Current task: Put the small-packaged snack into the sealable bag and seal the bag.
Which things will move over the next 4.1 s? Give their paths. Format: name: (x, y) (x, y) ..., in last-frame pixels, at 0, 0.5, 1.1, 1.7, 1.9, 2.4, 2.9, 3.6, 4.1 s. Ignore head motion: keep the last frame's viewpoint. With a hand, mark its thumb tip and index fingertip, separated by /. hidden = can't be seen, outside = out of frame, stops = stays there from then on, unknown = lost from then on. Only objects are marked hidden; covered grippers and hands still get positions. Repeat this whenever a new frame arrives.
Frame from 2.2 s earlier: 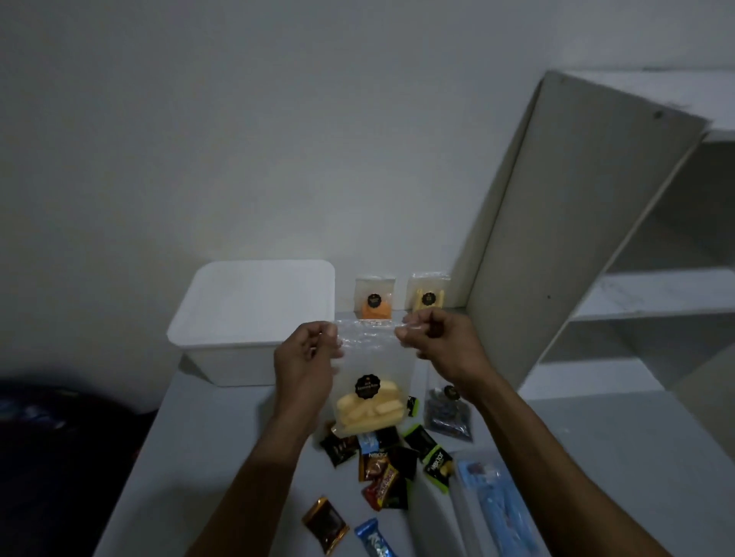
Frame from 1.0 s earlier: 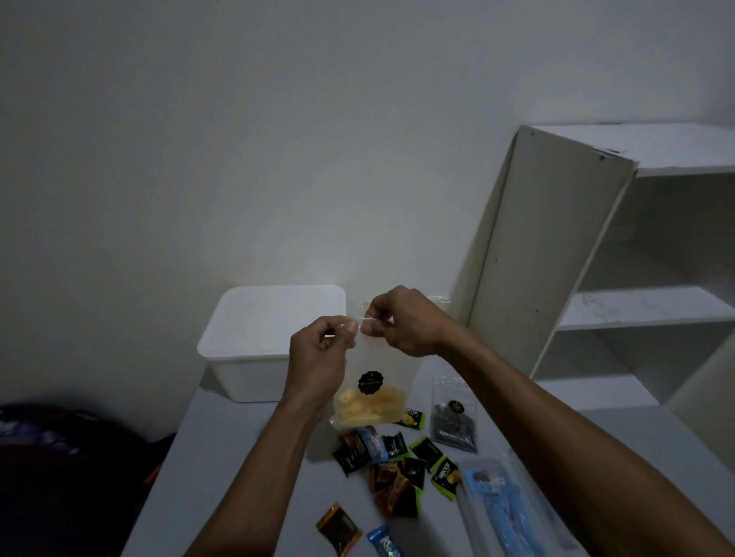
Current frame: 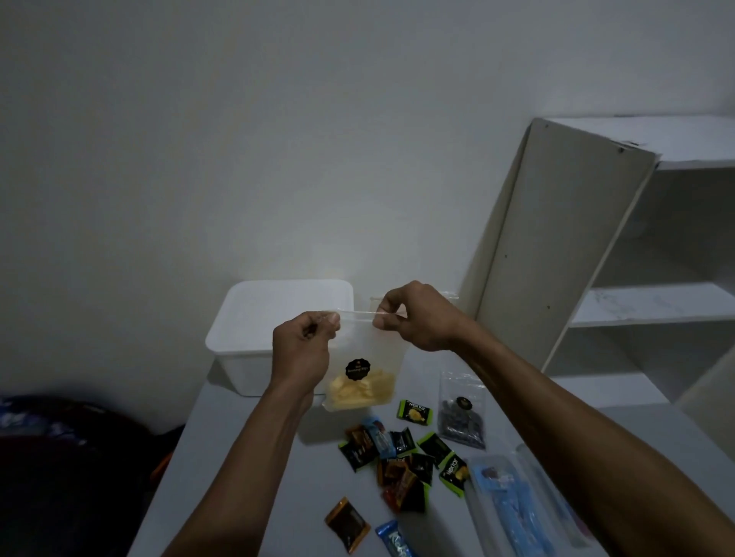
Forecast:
clear zip bag of pale yellow snack pieces: (362, 363) (352, 359) (354, 353) (353, 355) (350, 358) (348, 359) (342, 352) (347, 355) (348, 372)
left hand: (335, 314)/(339, 315) (321, 311)/(325, 315) (319, 307)/(318, 309) (333, 314)/(334, 315) (334, 317)/(334, 316) (329, 310)/(318, 312) (331, 319)/(331, 337) (342, 333)/(346, 353) (318, 322)/(312, 311)
right hand: (374, 317)/(379, 321) (376, 313)/(387, 320) (390, 302)/(394, 312) (371, 312)/(375, 319) (367, 313)/(374, 322) (349, 314)/(358, 326) (345, 317)/(345, 332) (352, 328)/(356, 351) (364, 337)/(376, 356)

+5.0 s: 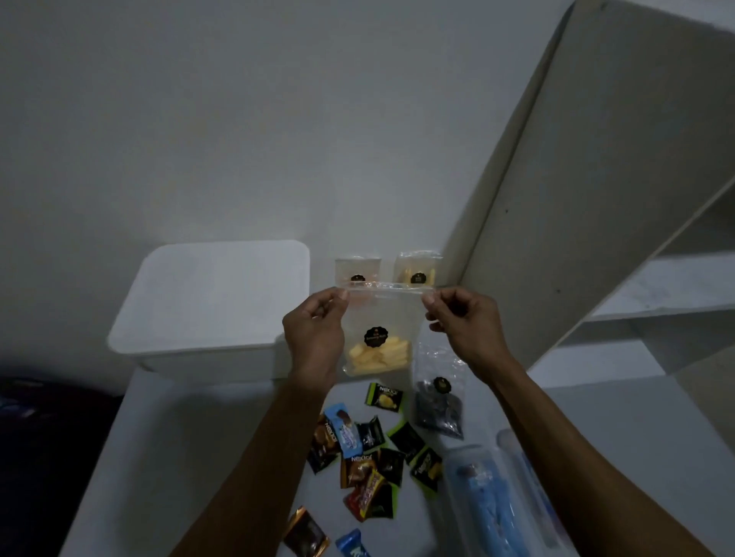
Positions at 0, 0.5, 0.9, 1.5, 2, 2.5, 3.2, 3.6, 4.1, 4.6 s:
clear zip bag of pale yellow snack pieces: (378, 331) (377, 270) (371, 268) (370, 274) stops
clear zip bag of dark snacks: (440, 394) (440, 394) (440, 394) (440, 394) (440, 394) (444, 386) (441, 372) (423, 395) (405, 409) (407, 408)
left hand: (346, 293)/(344, 290) (345, 261)/(346, 261) (339, 262)/(337, 265) (348, 279)/(335, 284) (407, 366)/(388, 357) (434, 366)/(411, 357) (421, 354)/(422, 363) (381, 350)/(381, 350) (376, 341)/(382, 347) (378, 338)/(394, 345)
right hand: (429, 297)/(427, 303) (401, 264)/(403, 273) (387, 267)/(392, 266) (397, 286)/(403, 278) (466, 376)/(473, 367) (460, 379)/(475, 364) (462, 343)/(464, 340) (454, 344)/(451, 350) (422, 356)/(428, 331) (387, 335)/(392, 337)

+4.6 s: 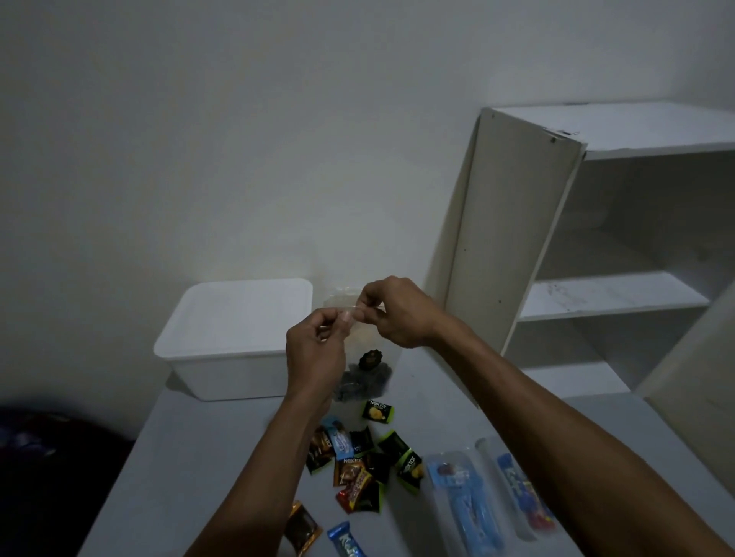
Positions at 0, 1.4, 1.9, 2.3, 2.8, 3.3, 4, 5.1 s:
clear zip bag of dark snacks: (365, 357) (353, 353) (351, 347) (354, 343) (347, 353) (352, 358) (349, 367) (353, 364)
left hand: (346, 312)/(355, 312) (325, 311)/(327, 311) (318, 306)/(322, 307) (324, 302)/(327, 302) (329, 306)/(331, 308) (334, 298)/(325, 307) (336, 320)/(340, 327) (348, 338)/(351, 345)
right hand: (353, 311)/(358, 314) (374, 307)/(381, 310) (376, 299)/(384, 308) (386, 288)/(387, 300) (362, 298)/(368, 314) (352, 308)/(362, 323) (347, 315)/(352, 329) (366, 336)/(365, 347)

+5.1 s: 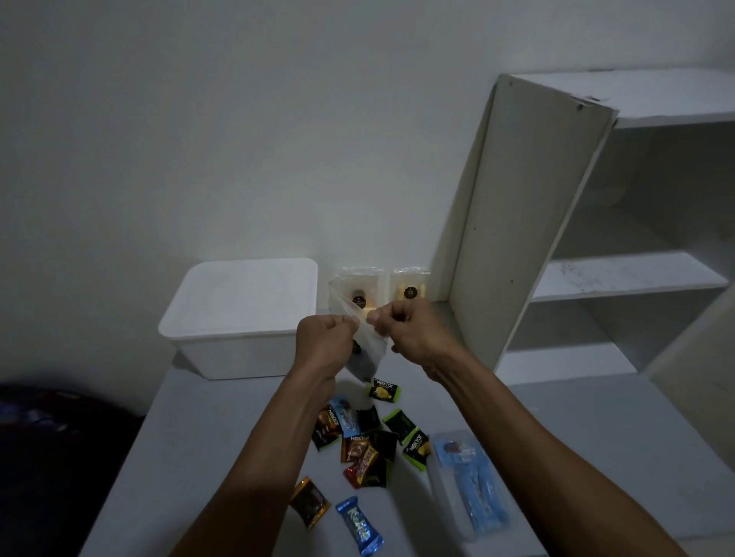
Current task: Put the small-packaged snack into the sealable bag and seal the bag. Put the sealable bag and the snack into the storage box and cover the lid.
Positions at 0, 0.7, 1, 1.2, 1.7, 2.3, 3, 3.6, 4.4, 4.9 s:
clear zip bag of dark snacks: (363, 345) (378, 355) (377, 361) (381, 360) (415, 318) (416, 297) (412, 297) stops
left hand: (357, 318)/(361, 325) (348, 308)/(349, 298) (353, 309)/(353, 309) (356, 316)/(355, 315) (394, 284)/(394, 281) (401, 268)/(403, 266) (398, 272)/(390, 273) (394, 268)/(384, 271) (183, 382)/(175, 375) (199, 309)/(179, 298)
right hand: (376, 316)/(375, 327) (401, 323)/(400, 334) (410, 327)/(411, 329) (412, 324)/(411, 327) (443, 283)/(441, 286) (438, 270)/(438, 270) (428, 276)/(432, 270) (431, 275)/(439, 268) (294, 359)/(306, 347) (283, 295)/(308, 282)

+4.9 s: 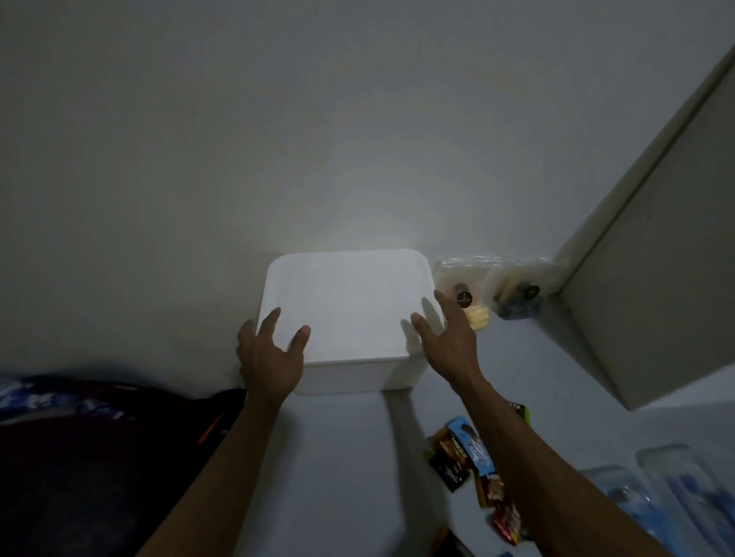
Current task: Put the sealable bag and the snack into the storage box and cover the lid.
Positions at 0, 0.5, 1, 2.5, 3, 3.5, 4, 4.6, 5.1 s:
white storage box lid: (349, 304) (349, 307) (338, 308) (345, 505) (341, 505) (338, 473) stops
left hand: (307, 330)/(277, 313) (305, 322)/(275, 307) (291, 338)/(250, 316) outside/(252, 528) outside/(257, 531) outside/(297, 533) (483, 515)/(443, 462) (513, 293)/(482, 278) (467, 277)/(440, 266)
right hand: (415, 314)/(438, 292) (408, 312)/(428, 293) (409, 317)/(435, 293) (407, 549)/(433, 503) (401, 553)/(426, 508) outside/(463, 556) (567, 515)/(573, 482) (593, 285)/(591, 270) (562, 275)/(557, 259)

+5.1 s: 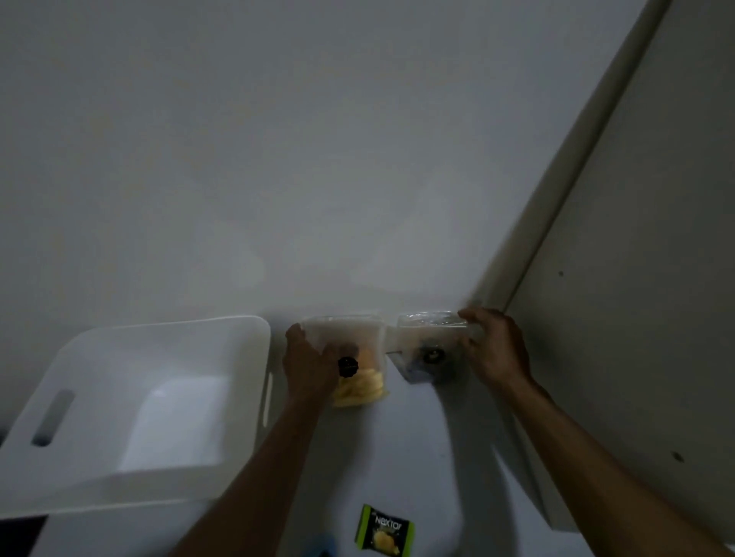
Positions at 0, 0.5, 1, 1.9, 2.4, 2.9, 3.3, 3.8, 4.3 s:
clear zip bag of pale yellow snack pieces: (350, 361) (355, 374) (349, 359) (141, 346) (219, 368) (231, 366) stops
clear zip bag of dark snacks: (431, 351) (428, 359) (452, 361) (152, 384) (227, 391) (240, 387) stops
clear zip bag of orange snacks: hidden hidden hidden (324, 364) (324, 364) (324, 364) (324, 364) (324, 364) (349, 351)
left hand: (333, 347)/(304, 329) (330, 351)/(324, 346) (324, 328)/(322, 341) (58, 302)/(63, 303) (176, 340)/(177, 343) (198, 333)/(198, 329) (174, 334)/(169, 323) (275, 338)/(267, 318) (338, 348)/(312, 345)
right hand: (464, 340)/(459, 316) (455, 344)/(450, 338) (474, 327)/(470, 327) (107, 343)/(114, 338) (207, 370)/(213, 369) (226, 359)/(234, 352) (227, 360)/(246, 335) (401, 361)/(417, 341) (452, 334)/(468, 319)

